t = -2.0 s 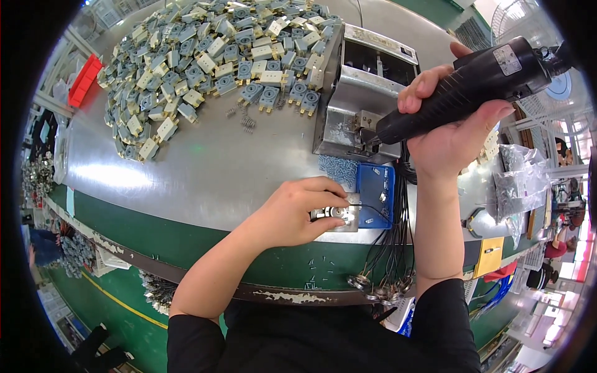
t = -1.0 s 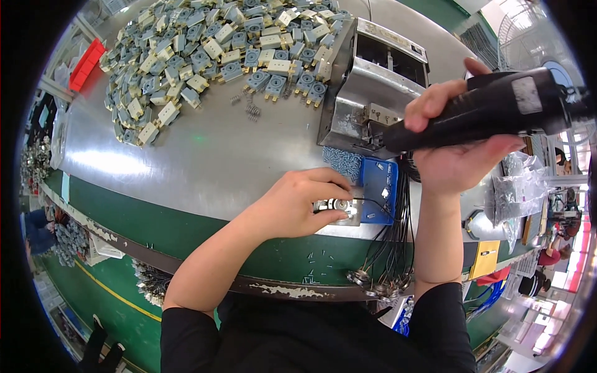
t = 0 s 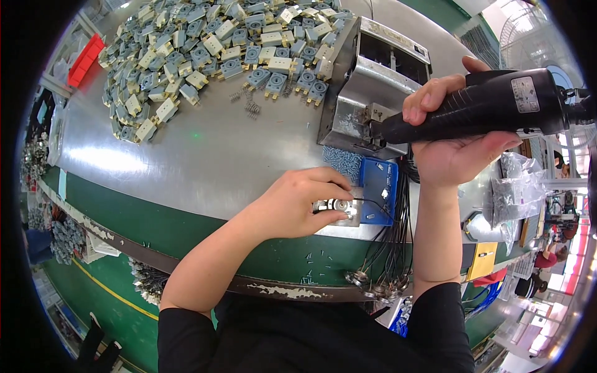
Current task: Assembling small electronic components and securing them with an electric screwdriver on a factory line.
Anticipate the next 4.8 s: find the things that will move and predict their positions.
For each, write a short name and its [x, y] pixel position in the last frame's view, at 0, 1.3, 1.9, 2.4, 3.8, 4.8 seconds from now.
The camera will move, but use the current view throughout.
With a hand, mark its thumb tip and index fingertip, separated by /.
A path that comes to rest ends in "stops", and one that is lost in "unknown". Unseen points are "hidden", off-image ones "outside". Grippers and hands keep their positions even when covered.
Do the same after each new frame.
black electric screwdriver: [480, 108] [467, 157] [466, 190] [470, 175] [474, 90] [461, 134]
right hand: [528, 151]/[454, 51] [517, 202]/[425, 96] [493, 253]/[418, 154] [518, 241]/[440, 106] [529, 123]/[461, 45] [526, 191]/[414, 73]

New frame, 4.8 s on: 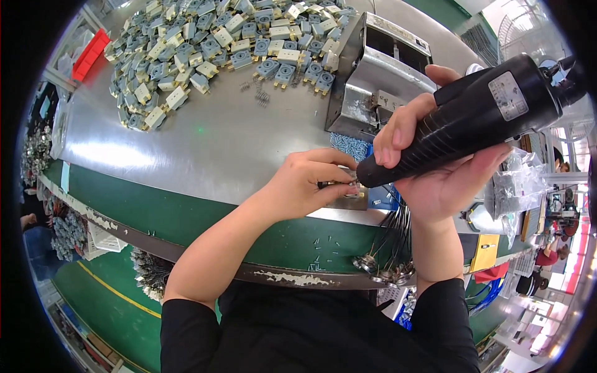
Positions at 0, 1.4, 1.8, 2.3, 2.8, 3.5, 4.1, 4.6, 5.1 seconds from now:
black electric screwdriver: [462, 119] [435, 156] [427, 172] [462, 132] [451, 122] stops
thermostat switch with black capillary lead: [343, 187] [352, 186] [353, 187] [366, 180] [366, 182] [381, 182] [458, 181] stops
left hand: [351, 192]/[352, 181] [355, 202]/[349, 184] [354, 203]/[351, 184] [356, 202]/[361, 179] [355, 211]/[356, 196] [368, 215]/[362, 194] [298, 172]/[333, 160] [229, 175]/[391, 148] [240, 312]/[393, 180]
right hand: [523, 157]/[418, 60] [486, 211]/[397, 106] [474, 242]/[396, 132] [519, 160]/[456, 65] [454, 181]/[455, 153] [377, 200]/[381, 181] [494, 157]/[505, 157] [490, 162]/[500, 164] [388, 297]/[402, 263]

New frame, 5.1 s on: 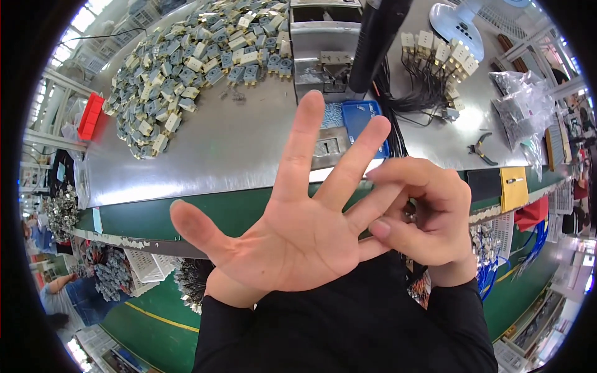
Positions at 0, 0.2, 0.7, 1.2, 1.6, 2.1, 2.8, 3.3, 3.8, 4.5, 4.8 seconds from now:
left hand: [167, 195]/[307, 101] [176, 228]/[328, 114] [196, 298]/[352, 135] [192, 297]/[366, 158] outside/[330, 197] outside/[440, 289] [392, 362]/[481, 267] [403, 346]/[479, 241] [407, 297]/[472, 218] [450, 298]/[459, 215] [428, 225]/[466, 207]
right hand: [369, 229]/[364, 182] [380, 243]/[388, 210] [393, 267]/[413, 236] [406, 266]/[410, 241] [388, 271]/[405, 252] [418, 273]/[434, 259] [442, 270]/[438, 262] [442, 272]/[446, 271] [446, 283]/[452, 279] [446, 277]/[449, 276] [444, 281]/[452, 282]

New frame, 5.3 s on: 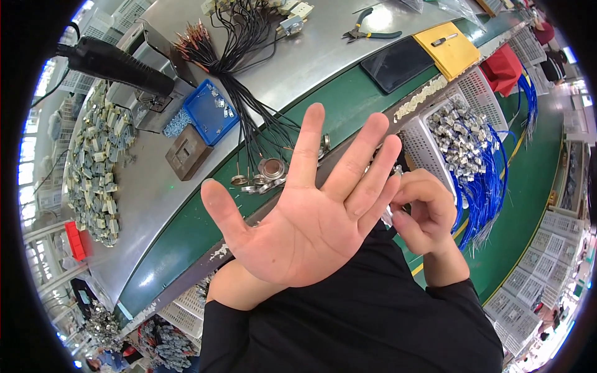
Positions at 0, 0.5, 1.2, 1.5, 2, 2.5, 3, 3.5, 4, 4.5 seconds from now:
left hand: [207, 170]/[321, 103] [187, 197]/[313, 105] [174, 211]/[311, 104] [179, 220]/[315, 109] [164, 260]/[278, 103] [209, 330]/[234, 121] [291, 336]/[255, 155] [242, 341]/[277, 109] [176, 247]/[281, 106] [189, 169]/[306, 102]
right hand: [387, 213]/[397, 204] [348, 218]/[368, 202] [341, 206]/[352, 193] [339, 210]/[355, 196] [339, 213]/[342, 198] [339, 212]/[318, 188] [335, 194]/[318, 185] [343, 197]/[347, 193] [353, 191]/[342, 189] [360, 209]/[382, 192]

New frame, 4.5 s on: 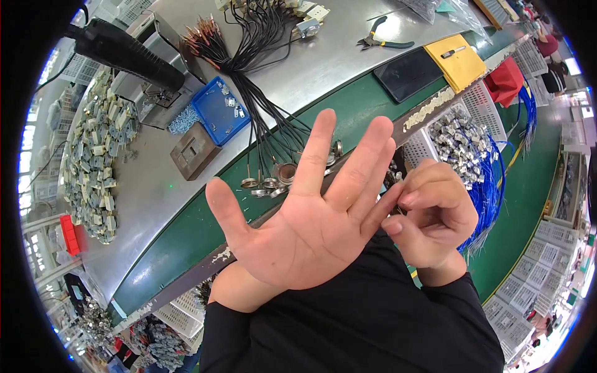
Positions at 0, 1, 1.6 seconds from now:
right hand: [379, 217]/[402, 202] [391, 182]/[396, 132] [445, 159]/[399, 130]

